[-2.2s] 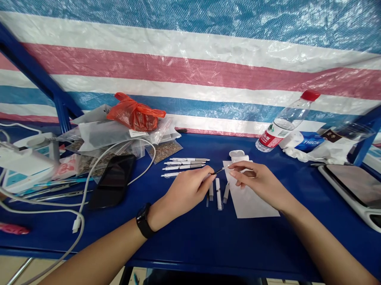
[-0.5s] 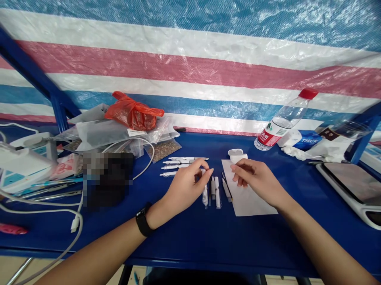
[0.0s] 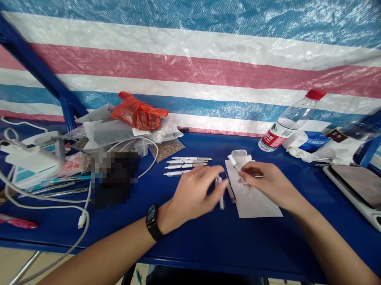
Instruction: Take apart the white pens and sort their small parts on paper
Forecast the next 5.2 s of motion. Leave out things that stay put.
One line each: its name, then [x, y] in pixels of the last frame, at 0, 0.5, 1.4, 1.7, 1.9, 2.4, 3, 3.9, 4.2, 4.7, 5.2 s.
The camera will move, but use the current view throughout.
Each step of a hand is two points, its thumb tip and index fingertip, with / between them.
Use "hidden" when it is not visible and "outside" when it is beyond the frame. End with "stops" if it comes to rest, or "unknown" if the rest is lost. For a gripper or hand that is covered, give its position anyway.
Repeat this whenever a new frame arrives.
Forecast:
white pen with grey grip: [176, 173] [176, 173] [176, 173] [194, 170] [195, 171] [232, 184] [229, 184] [229, 183] [235, 190] [227, 181] [229, 180]
white pen barrel: [235, 164] [232, 179] [228, 185] [223, 174] stops
black ink refill: [230, 188] [223, 190] [212, 193] [209, 189] stops
left hand: [228, 184]/[226, 177] [234, 206]/[227, 199] [212, 176]/[207, 179] [190, 170]/[190, 173] [187, 171]/[188, 174] [228, 187]/[223, 196] [226, 189]/[224, 192] [227, 189]/[221, 197] [240, 187]/[232, 199] [232, 184]/[223, 196] [231, 183]/[232, 189]
right hand: [236, 174]/[238, 180] [235, 182]/[241, 191] [231, 185]/[232, 188] [233, 185]/[230, 190] [235, 175]/[236, 181] [229, 171]/[240, 191] [229, 174]/[245, 191] [235, 169]/[243, 191] [242, 172]/[247, 193] [236, 172]/[237, 171] [240, 173]/[238, 169]

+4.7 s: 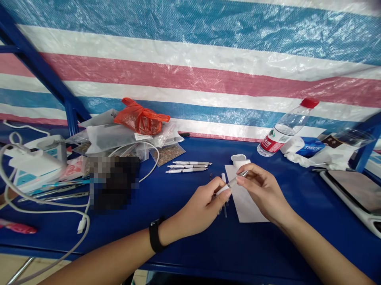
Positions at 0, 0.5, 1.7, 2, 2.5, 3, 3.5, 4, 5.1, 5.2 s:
white pen with grey grip: [227, 186] [230, 185] [229, 197] [228, 197] [226, 191] [210, 177] [215, 177] [214, 180] [196, 172] [195, 172]
grey pen grip section: hidden hidden [250, 173] [263, 163] [255, 164] [277, 174] [271, 179] [265, 168] [222, 164] [224, 163]
black ink refill: hidden hidden [238, 188] [241, 185] [236, 180] [219, 162] [223, 164] [224, 165] [207, 200] [207, 200]
left hand: [232, 189]/[223, 201] [231, 188]/[232, 194] [236, 192]/[243, 201] [235, 192]/[243, 201] [231, 184]/[237, 194] [214, 168]/[222, 174] [217, 173]/[223, 179] [219, 173]/[223, 182] [205, 171]/[206, 177] [204, 171]/[205, 176]
right hand: [236, 178]/[237, 176] [240, 178]/[238, 174] [253, 172]/[255, 160] [264, 161]/[271, 153] [261, 156]/[264, 152] [260, 175]/[264, 177] [263, 189]/[265, 189] [245, 168]/[249, 175] [209, 166]/[208, 168] [222, 159]/[215, 156]

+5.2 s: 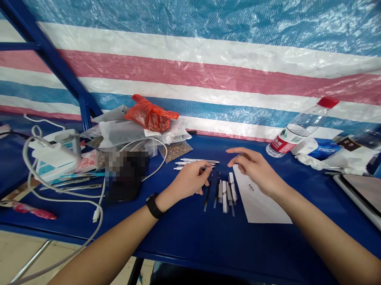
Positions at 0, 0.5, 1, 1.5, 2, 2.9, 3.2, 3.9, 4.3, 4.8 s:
white pen with grey grip: [204, 169] [207, 185] [202, 186] [206, 191] stops
white pen with grey grip: [179, 168] [179, 168] [179, 168] [179, 168] [179, 168] [179, 168] [179, 168] [202, 166] [231, 179] [235, 183]
grey pen grip section: [235, 161] [251, 156] [212, 193] [212, 193] [212, 193] [212, 193] [212, 193] [212, 193] hidden hidden
left hand: [212, 169]/[213, 174] [216, 172]/[213, 172] [212, 172]/[211, 175] [214, 172]/[207, 174] [214, 176]/[211, 175] [196, 165]/[198, 165] [199, 167]/[200, 166] [189, 169]/[195, 168] [225, 177]/[232, 174] [240, 185]/[223, 188]
right hand: [231, 157]/[224, 155] [239, 153]/[239, 153] [214, 173]/[212, 176] [256, 151]/[252, 154] [251, 187]/[260, 190] [249, 176]/[251, 181] [249, 177]/[250, 181] [254, 153]/[259, 166] [236, 163]/[245, 184] [238, 169]/[244, 179]

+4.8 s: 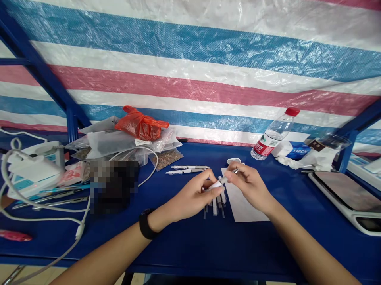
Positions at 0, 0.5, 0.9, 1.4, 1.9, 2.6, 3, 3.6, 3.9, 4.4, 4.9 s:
white pen with grey grip: [219, 183] [215, 179] [214, 178] [212, 178] [210, 181] [205, 180] [209, 181] [200, 172] [205, 176] [185, 196] [187, 196]
grey pen grip section: hidden hidden hidden hidden [245, 159] [248, 171] [247, 173] [208, 193] stops
black ink refill: hidden hidden hidden hidden [227, 171] [220, 171] [221, 173] [211, 163] [215, 171] [214, 179] [208, 188]
left hand: [225, 186]/[211, 190] [220, 180]/[216, 183] [216, 179]/[216, 185] [214, 178]/[215, 186] [215, 177]/[216, 187] [212, 176]/[212, 186] [213, 178]/[211, 188] [203, 171]/[202, 175] [210, 177]/[206, 184] [195, 174]/[192, 181] [197, 178]/[193, 182]
right hand: [222, 171]/[229, 181] [225, 171]/[224, 159] [223, 173]/[224, 161] [220, 173]/[222, 164] [242, 155]/[245, 153] [237, 172]/[243, 176] [237, 174]/[241, 177] [205, 186]/[212, 182] [212, 169]/[214, 177] [211, 168]/[220, 180] [208, 164]/[213, 174]

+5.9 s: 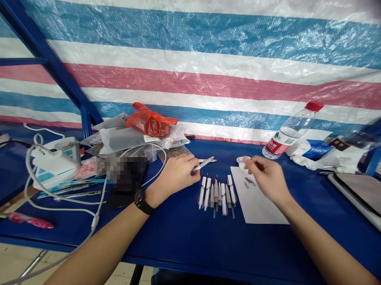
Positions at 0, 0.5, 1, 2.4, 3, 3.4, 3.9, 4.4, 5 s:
white pen with grey grip: [201, 165] [227, 178] [220, 180] [216, 177] [212, 176] [209, 170] [209, 171] [190, 167] [177, 190]
grey pen grip section: hidden hidden hidden [240, 167] [238, 173] [262, 178] [257, 171] [206, 186] [195, 189]
black ink refill: hidden hidden hidden [225, 174] [226, 171] [222, 164] [222, 165] [202, 159] [194, 161]
left hand: [194, 170]/[193, 172] [224, 182]/[226, 184] [225, 179]/[218, 185] [220, 176]/[223, 180] [217, 175]/[220, 179] [212, 170]/[214, 174] [212, 170]/[213, 175] [198, 165]/[198, 172] [197, 171]/[196, 174]
right hand: [241, 156]/[247, 172] [229, 167]/[241, 188] [229, 171]/[229, 175] [243, 167]/[247, 154] [236, 165]/[235, 167] [252, 173]/[257, 177] [248, 164]/[253, 169] [203, 175]/[208, 179] [198, 150]/[204, 154]

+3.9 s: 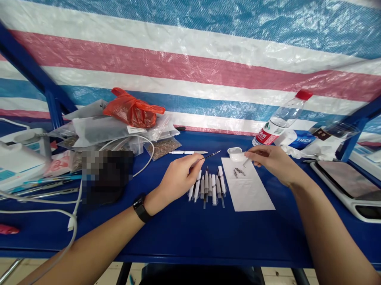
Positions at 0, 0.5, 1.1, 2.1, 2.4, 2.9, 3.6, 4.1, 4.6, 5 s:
white pen with grey grip: [198, 162] [177, 159] [161, 183] [181, 169] stops
white pen with grey grip: [188, 153] [188, 153] [188, 153] [188, 152] [198, 148] [206, 170] [212, 167] [210, 170] [205, 175] [206, 175]
grey pen grip section: [248, 161] [196, 178] [185, 181] [185, 181] [185, 181] hidden hidden hidden hidden hidden
black ink refill: [212, 155] [190, 150] [182, 152] [176, 184] [176, 184] hidden hidden hidden hidden hidden
left hand: [202, 161]/[204, 166] [188, 157]/[188, 163] [187, 162]/[185, 166] [178, 159]/[182, 161] [187, 155]/[185, 147] [214, 174]/[198, 190] [213, 168]/[210, 178] [213, 168]/[213, 178] stops
right hand: [239, 154]/[243, 159] [193, 167]/[198, 171] [187, 140]/[194, 145] [198, 152]/[197, 154] [204, 145]/[210, 145] [216, 152]/[215, 154] [217, 154]/[215, 146] [215, 160]/[212, 141] [225, 152]/[225, 138] [246, 134]/[247, 132]

